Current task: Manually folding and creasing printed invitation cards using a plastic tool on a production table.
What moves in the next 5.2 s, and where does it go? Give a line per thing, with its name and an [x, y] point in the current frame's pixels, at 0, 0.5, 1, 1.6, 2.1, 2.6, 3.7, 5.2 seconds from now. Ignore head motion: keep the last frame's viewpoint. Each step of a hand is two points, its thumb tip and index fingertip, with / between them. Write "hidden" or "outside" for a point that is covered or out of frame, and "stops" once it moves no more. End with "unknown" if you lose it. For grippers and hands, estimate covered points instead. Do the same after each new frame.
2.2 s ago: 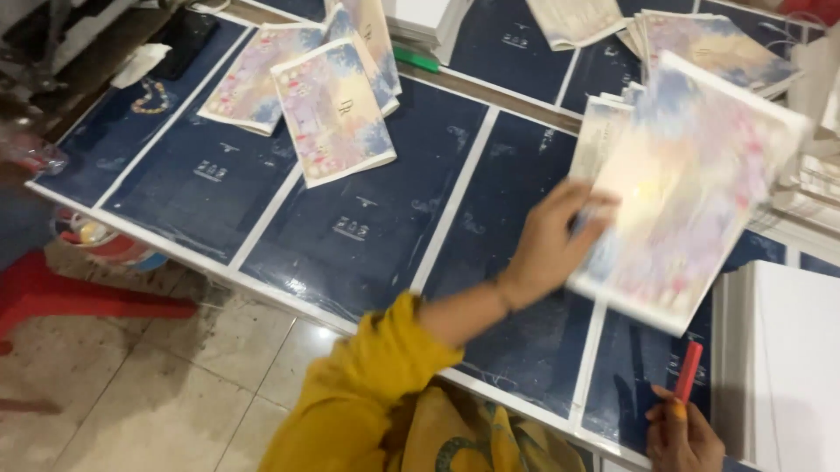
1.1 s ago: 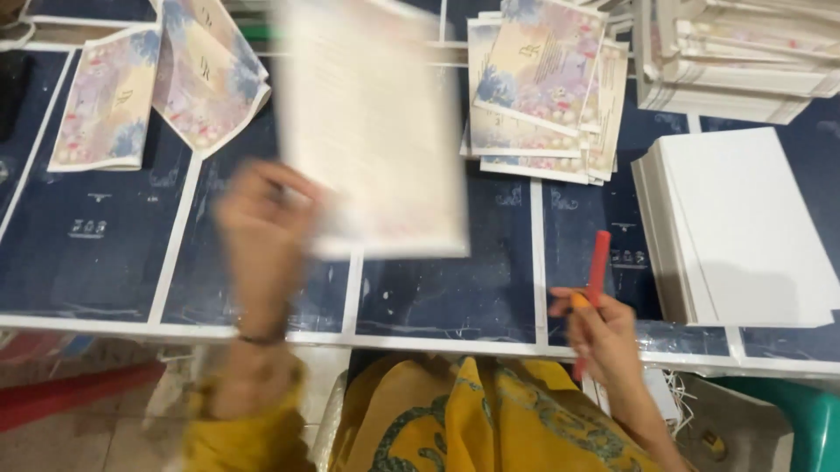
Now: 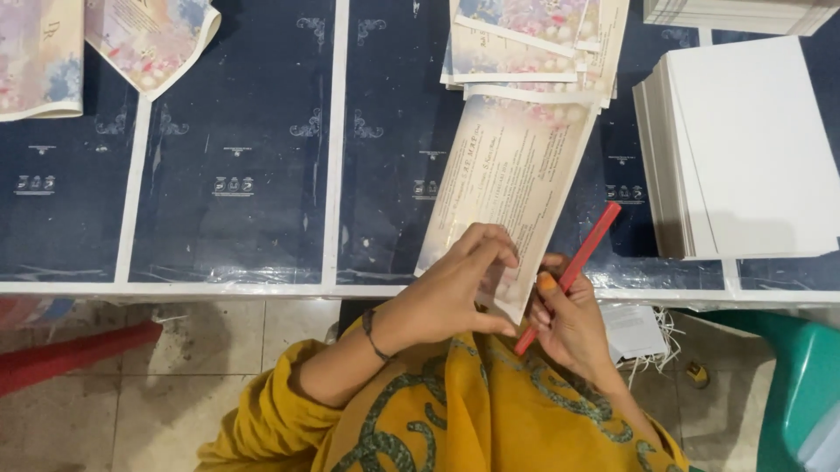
red plastic creasing tool: [568, 277] [595, 293] [609, 283] [738, 209] outside outside hidden [587, 230]
floral invitation card: [507, 203] [516, 185] [510, 185] [456, 210] [456, 215] [455, 214] [433, 210] [445, 208]
white insert board: [755, 147] [755, 147] [755, 147] [755, 147] [748, 151] [752, 149] [667, 191] [508, 211]
left hand: [517, 335]/[510, 270] [530, 308]/[527, 250] [501, 266]/[505, 262] [320, 290]/[319, 298] [338, 265]/[331, 268] [357, 260]/[349, 260] [448, 267]/[448, 243] [449, 279]/[449, 254]
right hand: [542, 276]/[538, 262] [539, 317]/[547, 301] [571, 285]/[573, 280] [682, 242]/[689, 239] [793, 156]/outside [825, 158]/[831, 173] [685, 236]/[729, 218] [552, 256]/[576, 248]

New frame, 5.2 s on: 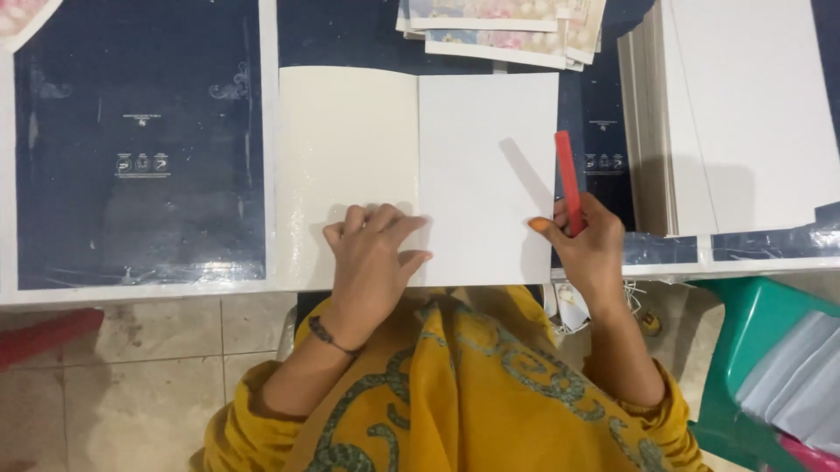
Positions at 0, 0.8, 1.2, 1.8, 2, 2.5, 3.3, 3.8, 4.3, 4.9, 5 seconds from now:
red plastic creasing tool: [570, 194] [543, 204] [539, 226] [525, 207] [487, 184] [354, 162] [523, 179] [595, 209] [587, 202] stops
floral invitation card: [415, 180] [401, 192] [450, 176] [448, 176] [448, 174] [444, 183] [466, 179] outside outside stops
floral invitation card: [21, 16] [21, 16] [21, 16] [21, 16] [21, 16] [21, 16] [21, 16] [21, 16] outside outside outside
white insert board: [488, 180] [471, 192] hidden hidden hidden hidden hidden hidden hidden hidden hidden
left hand: [422, 256]/[421, 228] [361, 286]/[361, 251] [470, 250]/[462, 193] [487, 286]/[467, 214] [491, 335]/[505, 293] [484, 339]/[505, 298] [422, 236]/[398, 192] outside outside outside outside
right hand: [532, 223]/[557, 213] [512, 231]/[540, 218] [502, 249]/[519, 213] [543, 234]/[541, 204] [513, 209]/[516, 210] [395, 158]/[396, 185] [543, 213]/[528, 182] [600, 193]/[565, 183] [578, 205]/[558, 179] stops

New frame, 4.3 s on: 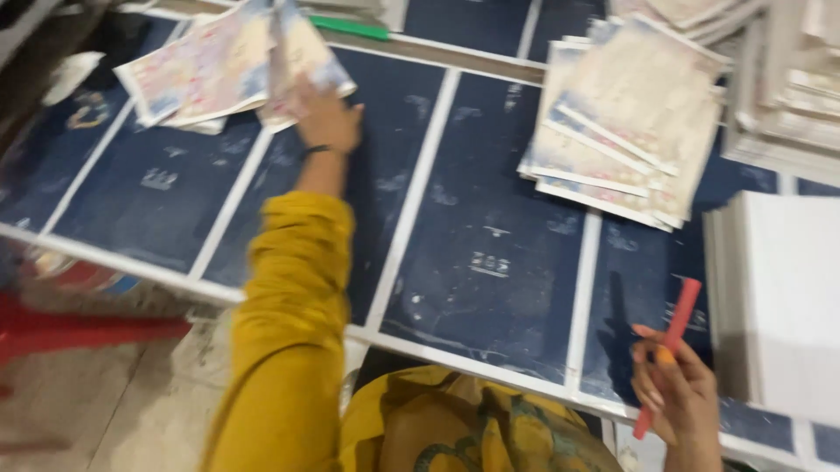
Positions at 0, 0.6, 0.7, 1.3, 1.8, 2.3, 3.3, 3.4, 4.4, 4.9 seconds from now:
red plastic creasing tool: [668, 357] [665, 360] [666, 360] [616, 345] [563, 368] [557, 372] [550, 374] [564, 362] outside outside
floral invitation card: [304, 68] [290, 60] [283, 67] [423, 113] [478, 299] [468, 300] [478, 308] [484, 311] [505, 309] [510, 294]
white insert board: [794, 304] [794, 304] [794, 304] [794, 304] [794, 304] [794, 304] [794, 304] [794, 304] outside outside
left hand: [366, 106]/[332, 80] [359, 87]/[343, 74] [343, 98]/[326, 72] [360, 178]/[362, 146] [528, 366]/[509, 361] [515, 379]/[502, 368] [521, 388]/[511, 383] [523, 390]/[512, 384] [375, 325]/[374, 311] [479, 383]/[493, 354]
right hand: [659, 356]/[640, 327] [657, 353]/[638, 329] [656, 352]/[638, 328] [619, 327]/[579, 311] [544, 362]/[529, 342] [531, 371]/[520, 355] [562, 363]/[530, 364] [531, 365]/[539, 352] outside outside

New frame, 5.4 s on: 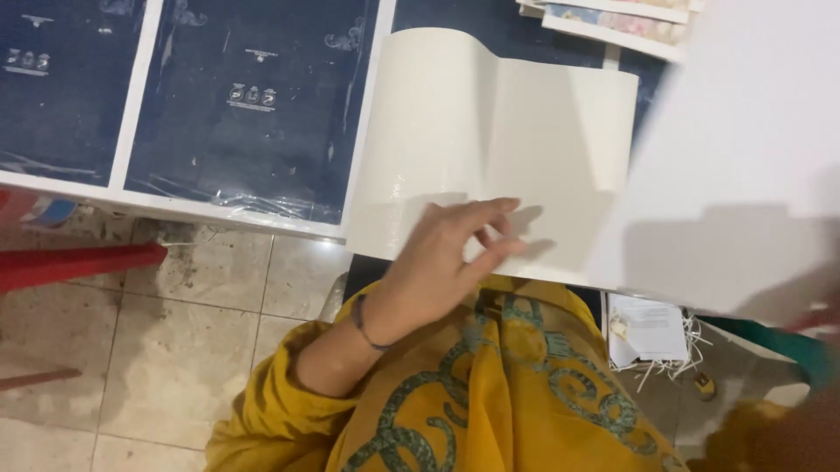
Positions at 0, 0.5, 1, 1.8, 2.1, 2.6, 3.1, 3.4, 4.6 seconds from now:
red plastic creasing tool: [838, 190] [701, 215] [682, 212] [637, 191] [618, 178] [586, 226] [589, 223] [603, 162] [592, 182]
floral invitation card: [491, 164] [464, 150] [470, 155] [482, 159] [474, 149] [527, 159] [529, 159] [524, 153] [523, 171]
white insert board: [784, 147] [579, 162] [565, 162] [567, 165] [553, 154] hidden hidden hidden hidden
left hand: [516, 249]/[518, 208] [480, 234]/[478, 219] [480, 234]/[483, 203] [440, 321]/[460, 294] [401, 252]/[387, 192] [559, 256]/[557, 194] [558, 261]/[561, 196] [570, 337]/[584, 284] [480, 209]/[455, 169]

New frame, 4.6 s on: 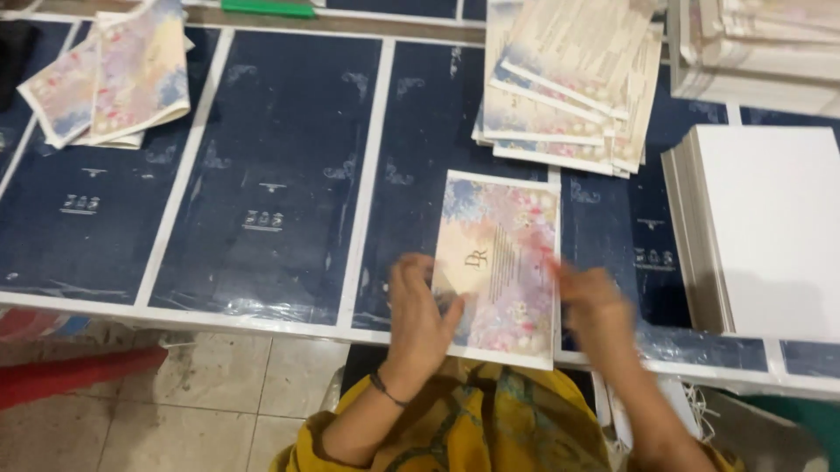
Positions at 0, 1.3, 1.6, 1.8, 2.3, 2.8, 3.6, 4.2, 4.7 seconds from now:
red plastic creasing tool: [558, 273] [620, 296] [623, 293] [626, 301] [641, 312] [637, 314] [639, 315] [639, 318] [640, 300]
floral invitation card: [496, 269] hidden [586, 45] [554, 80] [541, 81] [548, 87] [545, 139] [564, 131] [618, 124]
stack of floral invitation cards: [567, 102] hidden [572, 114] [557, 120] [547, 112] [553, 114] [551, 155] [574, 144] [614, 135]
right hand: [571, 302]/[562, 276] [612, 293]/[634, 281] [616, 288]/[637, 280] [615, 289]/[635, 281] [619, 294]/[636, 287] [616, 298]/[635, 290] [618, 295]/[634, 288] [620, 300]/[635, 296] [634, 298]/[646, 298]

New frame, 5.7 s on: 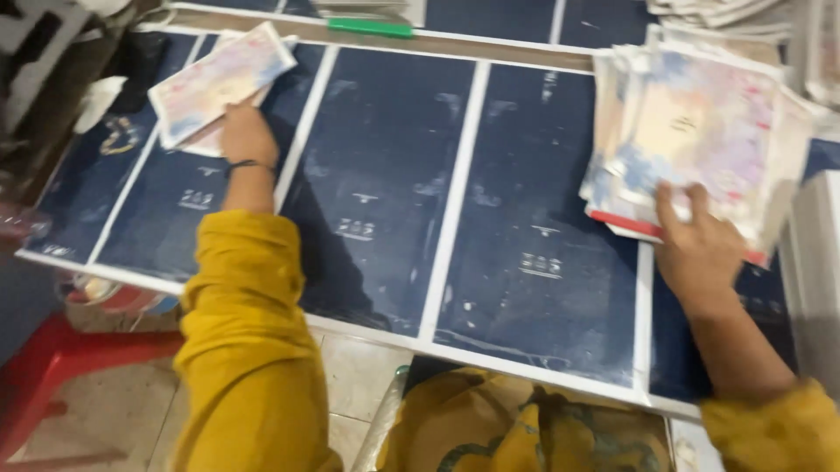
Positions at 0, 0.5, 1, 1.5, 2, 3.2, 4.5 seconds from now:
red plastic creasing tool: [672, 237] [684, 270] [665, 383] [634, 375] [617, 377] [572, 320] hidden
floral invitation card: [702, 134] [677, 146] stops
floral invitation card: [223, 118] [340, 120] [566, 337] [536, 294] [522, 301] [462, 285] [459, 300]
stack of floral invitation cards: [696, 151] [679, 164] stops
left hand: [243, 116]/[248, 112] [263, 148]/[270, 132] [462, 271]/[480, 273] [446, 323]/[446, 298] [578, 401]/[553, 387] [348, 337]/[341, 331] [422, 324]/[427, 307]
right hand: [676, 227]/[664, 185] [619, 277]/[615, 257] [663, 350]/[620, 335] [587, 369]/[583, 356] [575, 366]/[568, 354] [571, 364]/[572, 325] unknown

